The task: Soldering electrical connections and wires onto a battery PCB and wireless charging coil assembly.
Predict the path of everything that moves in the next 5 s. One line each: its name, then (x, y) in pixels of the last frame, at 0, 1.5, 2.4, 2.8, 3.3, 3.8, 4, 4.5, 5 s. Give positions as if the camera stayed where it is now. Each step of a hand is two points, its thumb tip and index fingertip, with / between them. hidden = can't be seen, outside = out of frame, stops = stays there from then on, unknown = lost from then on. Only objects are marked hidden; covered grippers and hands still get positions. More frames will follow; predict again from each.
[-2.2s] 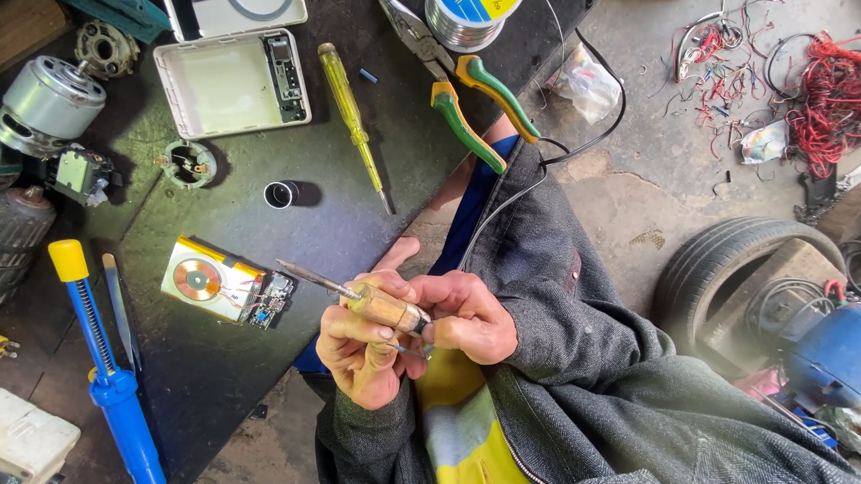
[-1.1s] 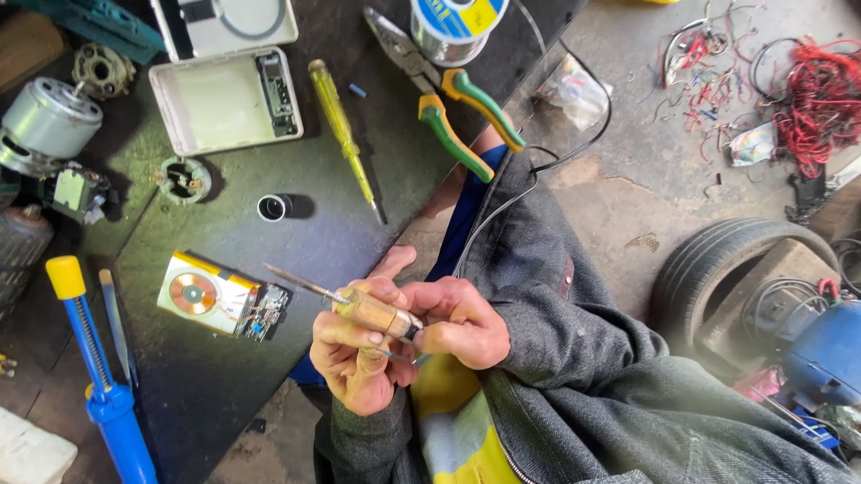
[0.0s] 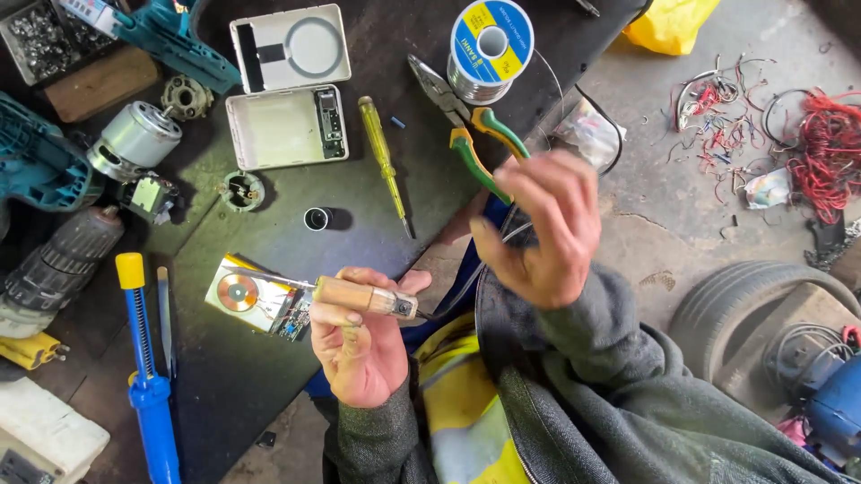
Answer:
wooden-handled soldering iron: (331, 290) (363, 275) (342, 282) (362, 286) (357, 282) (377, 306) stops
green and yellow pliers: (465, 121) (563, 366) (597, 107) (567, 26) (531, 30) stops
short black wire with blue sleeve: (366, 307) hidden (361, 310) (388, 317) (388, 313) (422, 341) stops
left hand: (357, 326)/(355, 326) (355, 315)/(360, 314) (357, 326)/(355, 322) (374, 328)/(375, 324) (371, 320)/(374, 319) (392, 348)/(394, 343) stops
right hand: (477, 213)/(498, 179) (615, 358)/(556, 348) (615, 131)/(603, 156) (539, 47)/(586, 59) (505, 232)/(484, 225) (445, 340)/(416, 321) (443, 342)/(417, 323) (449, 341)/(423, 326) (447, 336)/(423, 324)

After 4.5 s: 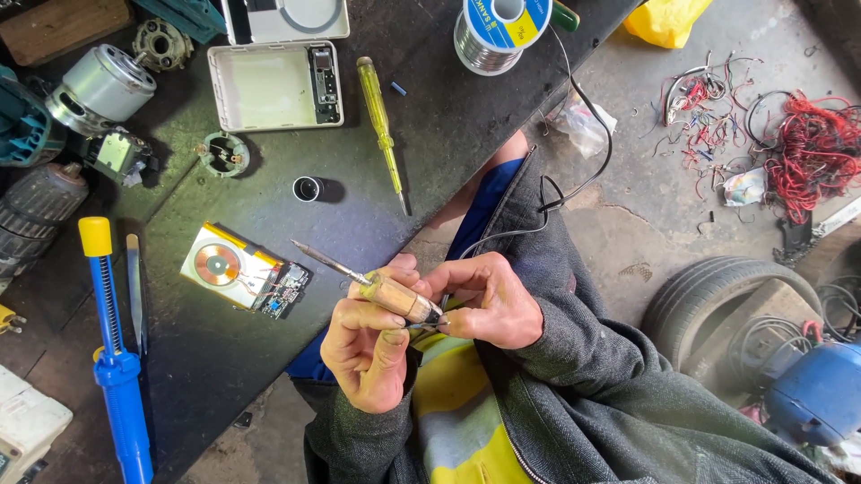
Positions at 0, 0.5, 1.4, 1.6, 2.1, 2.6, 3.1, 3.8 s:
wooden-handled soldering iron: (377, 288) (375, 286) (376, 305) (375, 309) (401, 256) (377, 256) (369, 255) (340, 250)
short black wire with blue sleeve: (422, 325) (422, 322) (408, 329) (402, 327) (334, 326) (328, 329) (313, 325) (254, 324)
left hand: (396, 333)/(396, 327) (393, 327)/(394, 321) (383, 345)/(388, 337) (380, 347)/(386, 337) (311, 355)/(320, 355) (304, 354)/(315, 358) (295, 344)/(290, 344) (240, 342)/(247, 338)
right hand: (444, 323)/(417, 307) (441, 317)/(418, 305) (402, 339)/(408, 284) (394, 331)/(403, 285) (362, 311)/(393, 301) (342, 313)/(381, 305) (331, 305)/(366, 305) (317, 273)/(328, 261)

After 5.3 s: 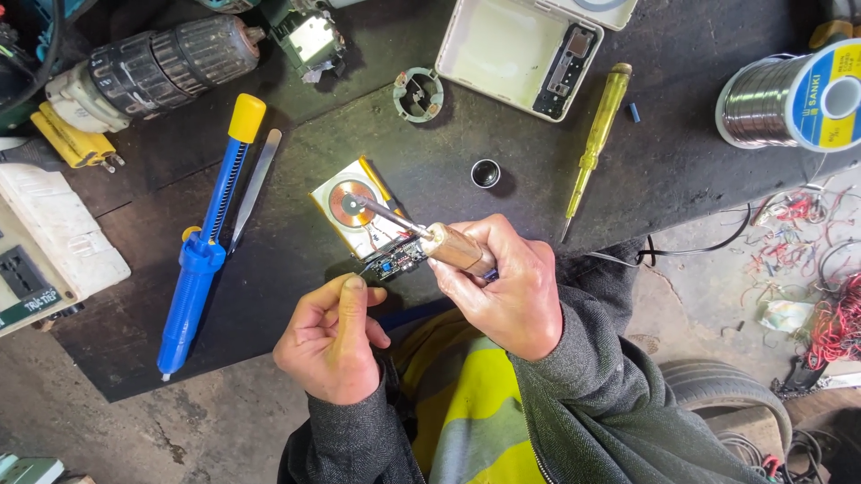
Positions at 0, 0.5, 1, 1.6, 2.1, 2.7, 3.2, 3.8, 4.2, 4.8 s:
wooden-handled soldering iron: (440, 242) (432, 247) (436, 246) (436, 261) (429, 262) (538, 258) (630, 222) (664, 242) (621, 237) (572, 269)
metal tweezers: (254, 187) (254, 187) (254, 187) (254, 187) (254, 187) (254, 187) (254, 187) (261, 193) (227, 284) (330, 333)
short black wire with blue sleeve: (377, 261) (384, 256) (388, 252) (388, 250) (390, 249) (383, 252) hidden hidden hidden hidden
left hand: (354, 281)/(359, 277) (364, 274)/(374, 282) (369, 273)/(371, 275) (375, 268)/(372, 278) (373, 268)/(371, 271) (365, 276)/(364, 266) (250, 244)/(242, 237) (250, 220)/(240, 198) (242, 281)/(231, 257) (368, 308)/(350, 301)
right hand: (437, 261)/(451, 246) (437, 263)/(443, 246) (438, 255)/(455, 265) (434, 258)/(455, 270) (426, 253)/(451, 276) (473, 269)/(494, 285) (564, 247)/(560, 255) (633, 273)/(598, 250) (609, 265)/(645, 265) (588, 321)/(550, 306)

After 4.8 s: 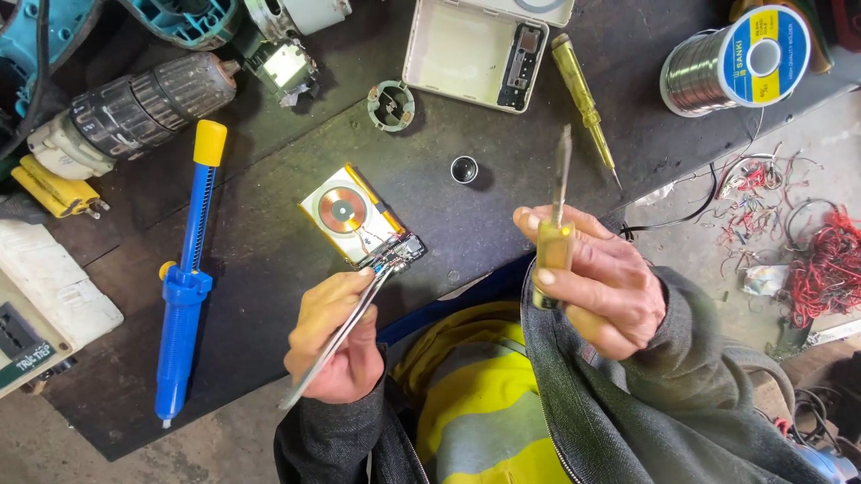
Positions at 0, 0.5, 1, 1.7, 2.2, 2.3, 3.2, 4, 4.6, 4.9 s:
wooden-handled soldering iron: (556, 242) (580, 245) (537, 209) (521, 217) (513, 212) (512, 213) (492, 193) (424, 253) stops
metal tweezers: (336, 339) (354, 315) (354, 316) (351, 318) (366, 323) (370, 324) (381, 329) (384, 328) (338, 325) (338, 317)
left hand: (369, 310)/(351, 305) (376, 285)/(364, 278) (377, 283)/(366, 274) (373, 282)/(366, 276) (382, 284)/(380, 284) (384, 286)/(382, 285) (385, 286)/(389, 288) (391, 296)/(391, 291) (362, 301)/(358, 289) (359, 293)/(360, 282)
right hand: (579, 290)/(541, 277) (659, 311)/(619, 267) (566, 262)/(573, 215) (574, 240)/(544, 200) (570, 221)/(534, 191) (564, 208)/(526, 194) (470, 238)/(503, 220) (426, 278)/(415, 284) stops

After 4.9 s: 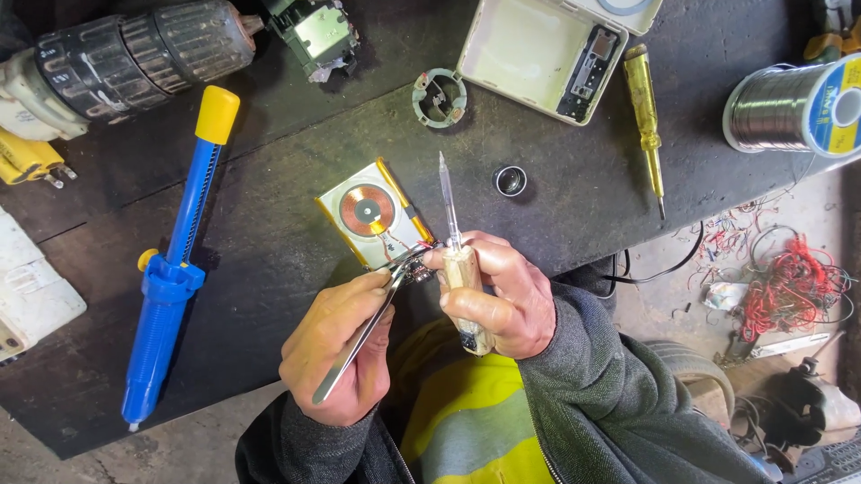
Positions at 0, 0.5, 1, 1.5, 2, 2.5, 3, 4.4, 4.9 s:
wooden-handled soldering iron: (460, 266) (458, 264) (458, 265) (458, 265) (459, 265) (482, 264) (588, 250) (508, 236) (494, 224)
metal tweezers: (359, 336) (360, 320) (360, 319) (359, 338) (363, 340) (370, 347) (371, 342) (364, 331) (329, 367)
left hand: (385, 310)/(385, 297) (387, 293)/(386, 278) (385, 292)/(386, 279) (386, 305)/(386, 293) (387, 308)/(387, 300) (393, 309)/(387, 300) (394, 309)/(392, 300) (386, 303)/(391, 290) (365, 331)/(360, 323)
right hand: (449, 288)/(447, 296) (451, 293)/(447, 298) (452, 292)/(447, 298) (448, 292)/(445, 298) (448, 291)/(448, 299) (453, 302)/(481, 304) (635, 277)/(605, 239) (476, 263)/(494, 267) (467, 243)/(482, 257)

